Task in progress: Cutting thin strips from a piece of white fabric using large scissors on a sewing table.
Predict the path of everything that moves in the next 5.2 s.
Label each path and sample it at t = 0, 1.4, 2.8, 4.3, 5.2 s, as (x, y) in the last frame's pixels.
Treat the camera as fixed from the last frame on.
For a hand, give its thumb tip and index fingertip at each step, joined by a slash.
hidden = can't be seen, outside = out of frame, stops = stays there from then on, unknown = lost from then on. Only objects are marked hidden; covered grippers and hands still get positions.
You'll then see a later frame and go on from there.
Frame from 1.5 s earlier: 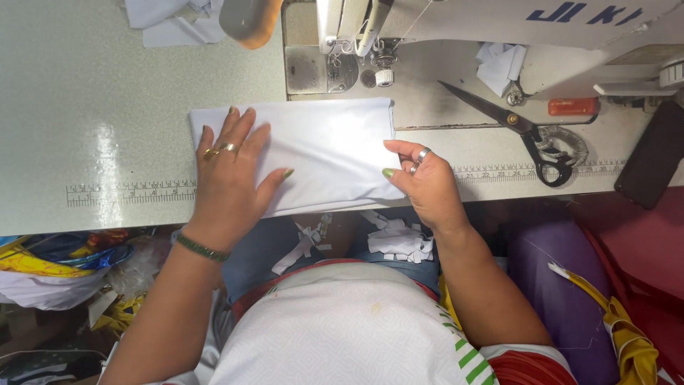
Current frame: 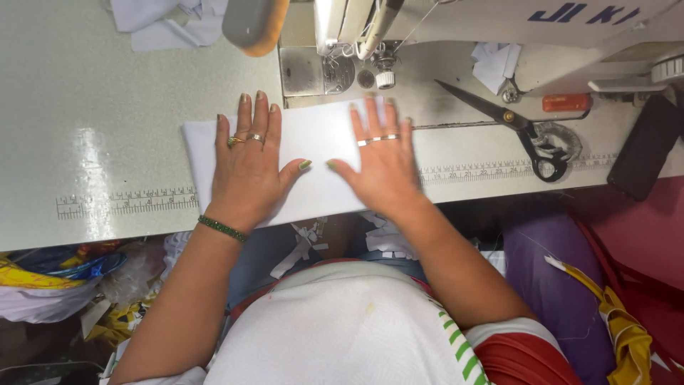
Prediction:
large black scissors: (513, 121) (426, 242) (324, 221) (268, 175) (264, 162)
folded white fabric: (301, 160) (232, 169) (232, 174) (222, 179) (222, 178)
left hand: (306, 158)/(273, 108) (280, 173)/(224, 119) (289, 179)/(223, 117) stops
right hand: (331, 160)/(355, 108) (486, 300)/(452, 244) (348, 276)/(360, 244) (299, 229)/(318, 200) (297, 217)/(316, 190)

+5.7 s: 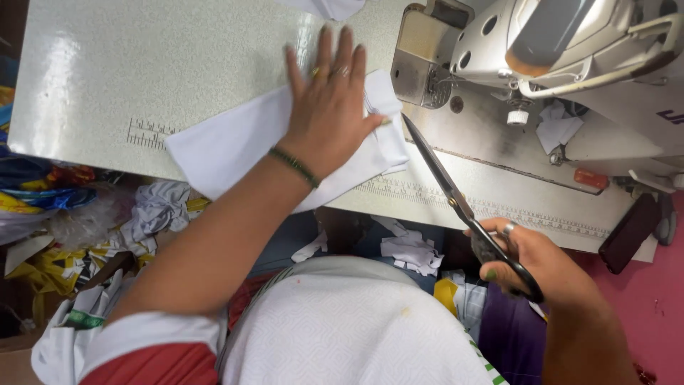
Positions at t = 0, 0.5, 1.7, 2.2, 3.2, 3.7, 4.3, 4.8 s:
large black scissors: (465, 212) (478, 255) (419, 229) (400, 203) (390, 182) (386, 172) (381, 151) (489, 211)
folded white fabric: (273, 150) (273, 150) (308, 144) (304, 143) (303, 148) (303, 149) (297, 151) (297, 155)
right hand: (478, 270)/(467, 244) (488, 318)/(477, 276) (420, 282)/(419, 256) (403, 263)/(400, 226) (394, 237)/(394, 217) (388, 224)/(391, 210) (380, 205)/(388, 189) (504, 259)/(479, 239)

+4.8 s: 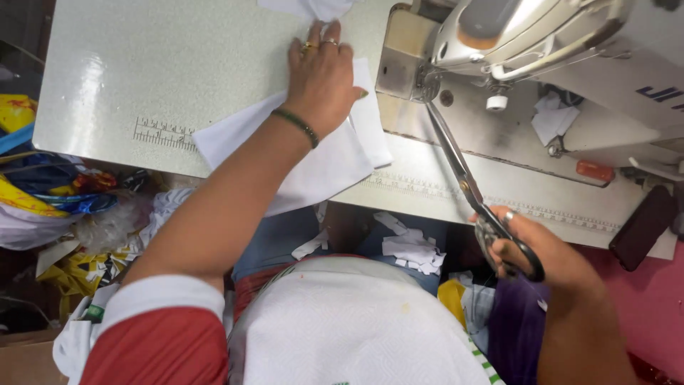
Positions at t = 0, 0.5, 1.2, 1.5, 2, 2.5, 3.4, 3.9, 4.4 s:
large black scissors: (474, 197) (493, 226) (475, 245) (437, 244) (415, 227) (403, 212) (396, 198) (389, 180) (387, 169)
folded white fabric: (289, 155) (289, 155) (332, 135) (333, 141) (336, 142) (337, 150) stops
right hand: (490, 242)/(467, 226) (504, 277)/(480, 250) (495, 310)/(472, 272) (458, 306)/(435, 271) (422, 294)/(414, 239) (399, 269)/(403, 228) (392, 247)/(393, 220) (391, 228)/(388, 212) (393, 219)/(391, 213)

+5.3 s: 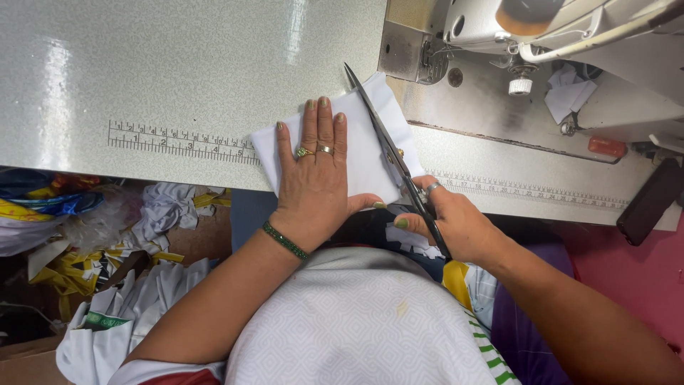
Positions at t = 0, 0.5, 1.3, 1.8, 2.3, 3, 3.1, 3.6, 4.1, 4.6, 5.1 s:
large black scissors: (395, 160) (499, 200) (512, 213) (460, 247) (414, 218) (401, 203) (402, 202) (398, 189) (390, 173) (398, 181) (389, 162)
folded white fabric: (326, 152) (285, 133) (296, 128) (337, 132) (340, 130) (341, 140) (342, 139) (345, 147) (345, 149) (348, 150) (334, 152)
left hand: (379, 203)/(341, 113) (374, 106)/(348, 67) (352, 165)/(304, 83) (371, 184)/(324, 92) (376, 187)/(325, 99) (380, 198)/(332, 106) (380, 199)/(332, 106) (384, 207)/(338, 112) (382, 210)/(341, 115) (384, 210)/(341, 116) (381, 205)/(339, 114)
right hand: (396, 218)/(408, 192) (518, 256)/(494, 229) (518, 266)/(507, 235) (504, 318)/(458, 276) (416, 291)/(413, 238) (402, 265)/(402, 215) (402, 265)/(404, 219) (397, 249)/(398, 210) (398, 233)/(394, 208) (399, 238)/(403, 220) (388, 221)/(398, 193)

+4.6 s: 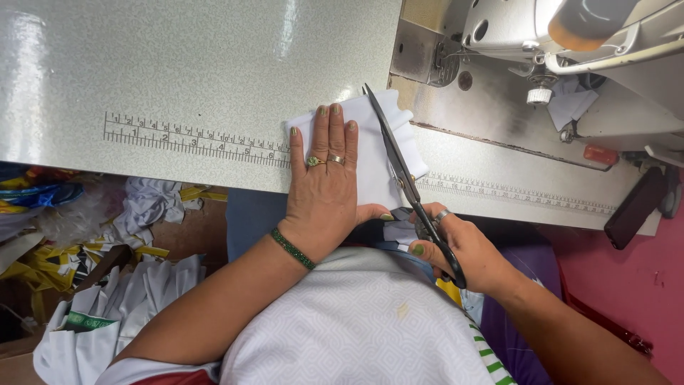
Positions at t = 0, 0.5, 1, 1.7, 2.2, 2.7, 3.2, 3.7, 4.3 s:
large black scissors: (407, 186) (399, 167) (481, 181) (503, 223) (494, 258) (440, 240) (436, 240) (422, 214) (418, 200)
folded white fabric: (357, 153) (342, 155) (321, 154) (324, 139) (373, 136) (376, 143) stops
left hand: (390, 215)/(352, 119) (388, 210)/(351, 117) (377, 124)/(338, 80) (357, 150)/(332, 75) (399, 183)/(373, 92) (396, 200)/(366, 113) (396, 203)/(365, 112) (400, 207)/(367, 112) (400, 211)/(369, 114)
right hand: (408, 245)/(410, 225) (399, 228)/(406, 198) (500, 245)/(489, 217) (514, 285)/(499, 248) (525, 324)/(488, 276) (455, 315)/(437, 255) (441, 297)/(437, 269) (424, 275)/(420, 229) (414, 258)/(414, 217)

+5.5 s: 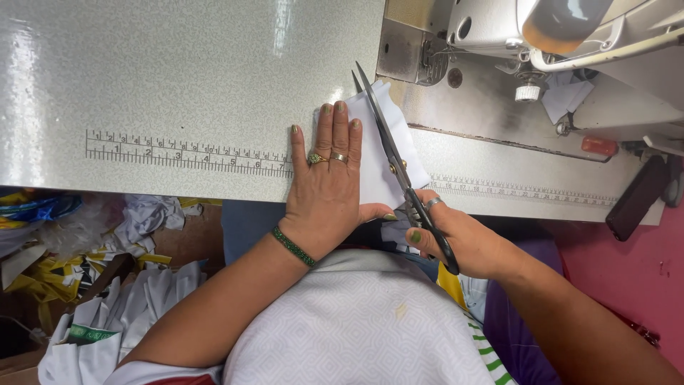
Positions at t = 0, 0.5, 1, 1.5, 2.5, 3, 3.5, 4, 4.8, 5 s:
large black scissors: (400, 171) (403, 167) (516, 206) (524, 209) (488, 219) (464, 227) (420, 242) (432, 249) (387, 225) (382, 222)
folded white fabric: (366, 148) (357, 155) (304, 134) (304, 134) (294, 135) (294, 140) (294, 139) (296, 144) (305, 134) (305, 133)
left hand: (394, 216)/(359, 117) (392, 211)/(358, 116) (395, 118)/(376, 59) outside (361, 192)/(333, 137) (252, 121)/(224, 96) (225, 109)/(232, 112) (310, 170)/(265, 107) (333, 189)/(264, 108) (335, 188)/(263, 108)
right hand: (407, 231)/(404, 218) (403, 224)/(409, 200) (527, 260)/(504, 232) (519, 248)/(512, 229) (502, 278)/(487, 241) (483, 290)/(464, 244) (449, 301)/(431, 260) (464, 316)/(444, 271) (405, 291)/(394, 229) (398, 291)/(387, 228)

